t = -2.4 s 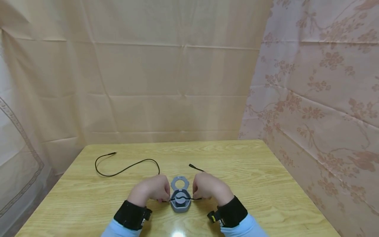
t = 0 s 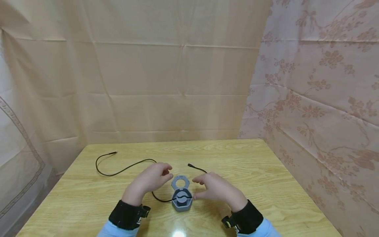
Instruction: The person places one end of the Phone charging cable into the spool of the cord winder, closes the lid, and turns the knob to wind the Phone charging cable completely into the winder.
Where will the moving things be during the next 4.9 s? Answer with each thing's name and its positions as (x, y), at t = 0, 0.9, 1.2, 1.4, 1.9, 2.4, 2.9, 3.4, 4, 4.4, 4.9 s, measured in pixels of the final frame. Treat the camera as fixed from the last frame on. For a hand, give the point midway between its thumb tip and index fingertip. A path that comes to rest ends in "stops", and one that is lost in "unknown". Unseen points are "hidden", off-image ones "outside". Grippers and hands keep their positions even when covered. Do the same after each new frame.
left hand: (174, 173) (176, 176) (177, 177) (177, 175) (177, 174) (176, 173) (177, 175) (177, 185) (180, 195) stops
right hand: (193, 189) (186, 197) (186, 197) (187, 198) stops

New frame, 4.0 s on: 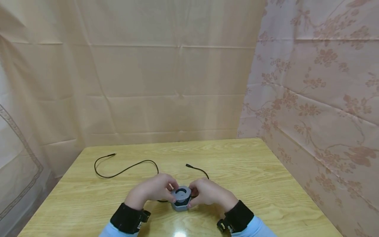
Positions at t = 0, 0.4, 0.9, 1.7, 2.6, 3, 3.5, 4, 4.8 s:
left hand: (178, 196) (178, 198) (177, 198) (180, 198) (181, 201) (181, 201) (179, 197) (180, 187) (184, 202)
right hand: (189, 201) (188, 201) (188, 200) (188, 199) (187, 202) (187, 203) (187, 197) (189, 189) (188, 198)

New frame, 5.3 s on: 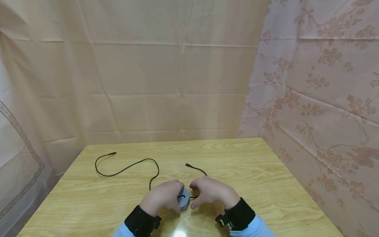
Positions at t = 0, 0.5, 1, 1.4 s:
gray hexagonal cord winder: (183, 199) (179, 189) (176, 170) (175, 169)
black phone charging cable: (155, 161) (155, 160) (152, 154) (152, 155)
left hand: (182, 202) (179, 190) (178, 169) (178, 168)
right hand: (191, 197) (190, 184) (192, 166) (192, 168)

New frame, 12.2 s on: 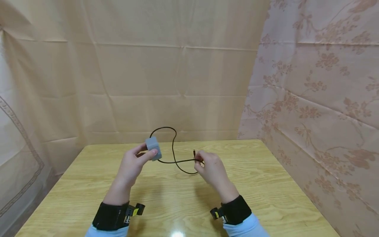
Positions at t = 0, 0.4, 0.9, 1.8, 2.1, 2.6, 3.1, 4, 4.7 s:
gray hexagonal cord winder: (153, 149) (157, 151) (168, 163) (167, 161) (164, 157) (155, 153) (145, 149) (126, 146) (122, 149)
black phone charging cable: (173, 149) (171, 153) (180, 148) (184, 150) (184, 148) (181, 145) (180, 143) (178, 139) (177, 143)
left hand: (155, 146) (157, 149) (169, 160) (168, 158) (166, 155) (155, 150) (145, 146) (126, 142) (121, 145)
right hand: (197, 161) (196, 158) (192, 157) (193, 164) (196, 162) (204, 159) (211, 158) (226, 156) (230, 159)

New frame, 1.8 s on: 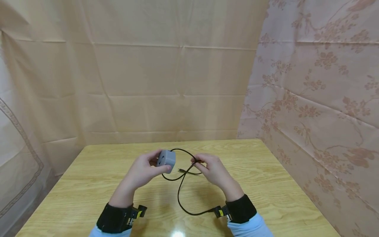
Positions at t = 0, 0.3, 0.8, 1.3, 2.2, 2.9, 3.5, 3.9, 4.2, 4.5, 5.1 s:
gray hexagonal cord winder: (166, 161) (163, 157) (154, 153) (144, 149) (126, 146) (122, 149) (118, 149) (118, 148) (122, 149) (128, 151) (119, 149)
black phone charging cable: (184, 150) (184, 148) (181, 145) (180, 143) (178, 139) (176, 143) (175, 143) (175, 144) (176, 145) (177, 150) (175, 146)
left hand: (168, 158) (165, 155) (155, 151) (144, 146) (125, 142) (121, 145) (117, 145) (117, 145) (121, 145) (128, 147) (118, 144)
right hand: (192, 164) (196, 162) (203, 159) (210, 158) (225, 155) (229, 158) (231, 157) (232, 157) (231, 160) (228, 165) (230, 161)

